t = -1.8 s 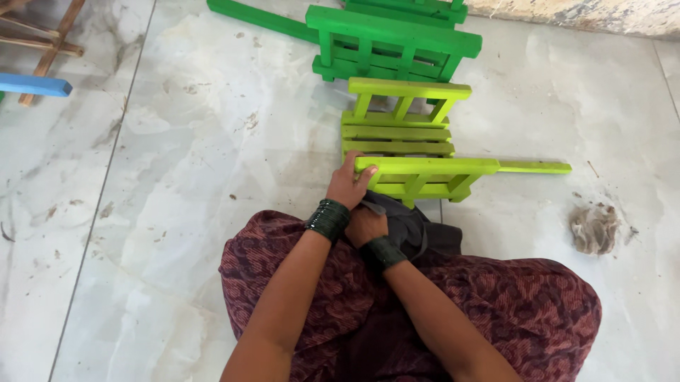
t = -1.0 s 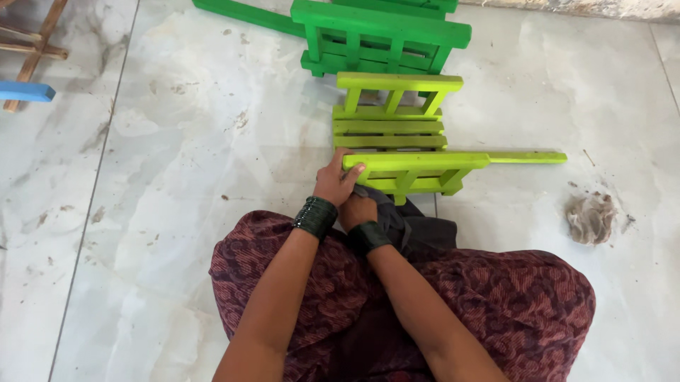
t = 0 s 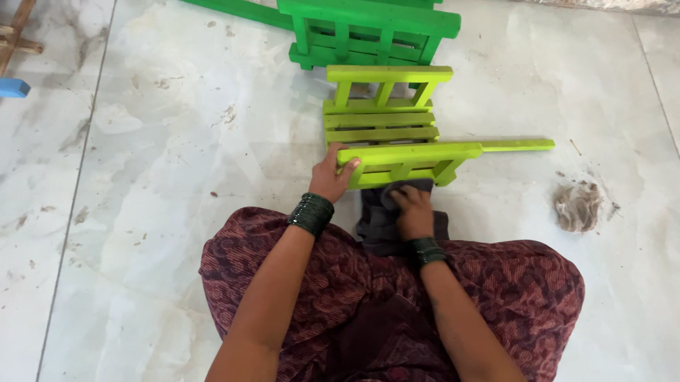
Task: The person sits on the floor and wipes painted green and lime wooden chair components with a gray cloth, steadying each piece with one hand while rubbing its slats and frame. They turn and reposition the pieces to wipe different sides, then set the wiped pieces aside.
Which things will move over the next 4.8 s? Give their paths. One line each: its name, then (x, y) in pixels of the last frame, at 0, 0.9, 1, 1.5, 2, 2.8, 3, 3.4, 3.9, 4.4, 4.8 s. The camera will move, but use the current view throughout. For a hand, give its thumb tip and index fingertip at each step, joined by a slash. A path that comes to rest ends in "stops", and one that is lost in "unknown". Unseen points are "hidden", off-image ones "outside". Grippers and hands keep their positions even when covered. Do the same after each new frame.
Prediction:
dark gray cloth: (389, 218) (413, 216) (417, 228) (420, 208) (417, 213) (457, 196) (432, 174) (411, 196) (447, 194) (432, 196) (405, 181)
right hand: (404, 206)/(395, 188) (397, 214)/(389, 205) (443, 201)/(441, 191) (437, 185)/(438, 157) (443, 215)/(436, 202) (486, 175)/(499, 156) (394, 173)/(399, 140) (444, 176)/(431, 148) (424, 171)/(437, 141) (476, 181)/(476, 156) (375, 194)/(381, 161)

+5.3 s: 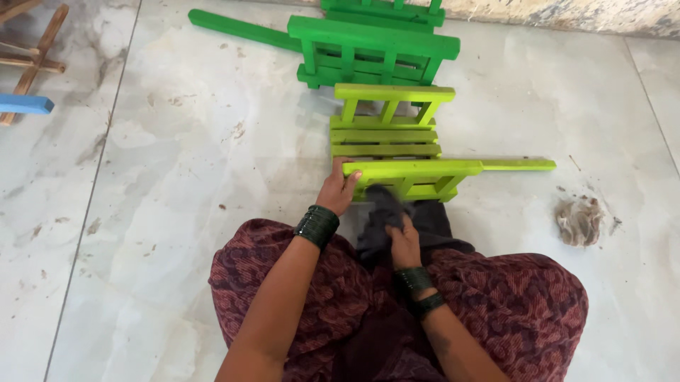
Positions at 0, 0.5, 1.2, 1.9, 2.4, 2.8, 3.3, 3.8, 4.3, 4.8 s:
dark gray cloth: (398, 223) (397, 220) (408, 221) (404, 228) (410, 231) (410, 224) (414, 219) (401, 219) (410, 219) (403, 221)
right hand: (387, 224)/(394, 203) (406, 235)/(395, 205) (415, 194)/(412, 178) (435, 216)/(437, 183) (438, 217)/(444, 209) (449, 196)/(428, 191) (463, 192)/(444, 179) (405, 198)/(395, 189) (375, 207)/(375, 182) (364, 232)/(365, 203)

